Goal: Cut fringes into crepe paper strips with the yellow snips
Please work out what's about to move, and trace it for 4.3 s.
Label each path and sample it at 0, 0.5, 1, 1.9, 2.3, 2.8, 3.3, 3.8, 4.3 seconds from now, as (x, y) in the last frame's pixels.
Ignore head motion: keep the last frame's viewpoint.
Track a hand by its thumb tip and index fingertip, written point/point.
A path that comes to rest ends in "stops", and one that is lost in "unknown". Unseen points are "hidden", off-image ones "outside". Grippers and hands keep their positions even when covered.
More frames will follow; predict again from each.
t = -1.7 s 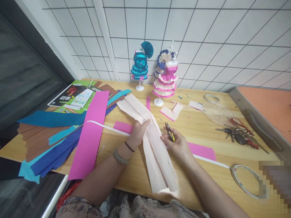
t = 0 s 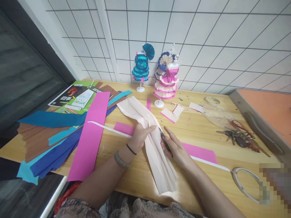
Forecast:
pale pink crepe paper sheet: (154, 140) (154, 141) (155, 141) (155, 142) (155, 141) (158, 145) (156, 143) (152, 138) (150, 135)
yellow snips: (165, 140) (165, 139) (165, 138) (165, 138) (165, 139) (166, 140) (165, 139) (164, 142) (178, 138)
left hand: (157, 126)/(154, 121) (158, 128)/(156, 124) (158, 127)/(156, 124) (159, 128)/(157, 123) (158, 128)/(156, 123) (163, 132)/(161, 127) (160, 130)/(159, 125) (156, 126)/(153, 119) (153, 124)/(149, 115)
right hand: (166, 136)/(165, 127) (166, 136)/(165, 127) (166, 135)/(164, 127) (166, 136)/(164, 129) (165, 136)/(164, 130) (166, 135)/(166, 129) (167, 136)/(163, 131) (161, 144)/(162, 130) (171, 142)/(167, 132)

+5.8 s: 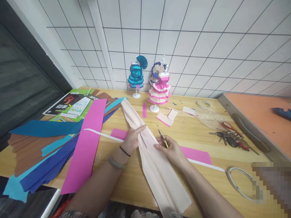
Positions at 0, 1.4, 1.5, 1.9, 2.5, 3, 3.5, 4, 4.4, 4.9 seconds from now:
pale pink crepe paper sheet: (149, 147) (149, 150) (148, 149) (150, 152) (149, 152) stops
left hand: (147, 126)/(146, 125) (147, 129)/(144, 126) (147, 129)/(144, 126) (149, 130)/(147, 126) (147, 129)/(145, 126) (148, 129)/(145, 125) (148, 130)/(146, 126) (150, 133)/(148, 126) (149, 131)/(147, 129) (151, 136)/(148, 130)

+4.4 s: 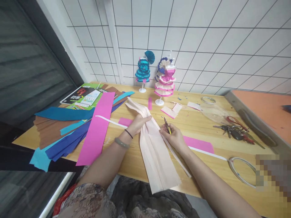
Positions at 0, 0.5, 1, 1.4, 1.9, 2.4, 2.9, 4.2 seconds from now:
pale pink crepe paper sheet: (151, 137) (151, 137) (151, 138) (152, 136) (150, 134) (153, 133) (152, 133) (157, 136)
yellow snips: (168, 126) (168, 126) (168, 125) (169, 123) (162, 130) stops
left hand: (154, 117)/(152, 116) (155, 122)/(153, 117) (154, 121)/(152, 117) (153, 119)/(150, 115) (151, 117)/(148, 113) (152, 116)/(149, 112) (151, 115)/(149, 112) (158, 122)/(158, 119)
right hand: (160, 130)/(163, 128) (160, 130)/(163, 129) (161, 130)/(164, 128) (163, 126)/(165, 126) (161, 125)/(159, 130) (163, 126)/(164, 131) stops

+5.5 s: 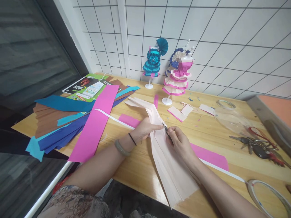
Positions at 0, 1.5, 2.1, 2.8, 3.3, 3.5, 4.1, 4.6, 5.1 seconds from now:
left hand: (166, 128)/(164, 123) (166, 127)/(164, 121) (164, 125)/(162, 119) (171, 133)/(170, 125) (171, 132)/(170, 125) (171, 132)/(170, 125) (170, 129)/(169, 124) (165, 125)/(163, 119) (167, 127)/(165, 121)

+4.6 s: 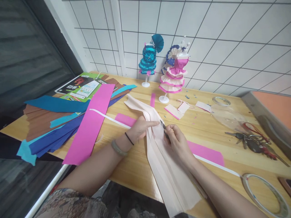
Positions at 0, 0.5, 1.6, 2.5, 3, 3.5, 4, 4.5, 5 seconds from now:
left hand: (161, 123)/(160, 118) (164, 126)/(161, 120) (164, 125)/(162, 118) (156, 116)/(157, 116) (157, 120)/(156, 116) (159, 121)/(157, 117) (159, 120)/(157, 116) (161, 121)/(158, 117) (157, 116)/(157, 116)

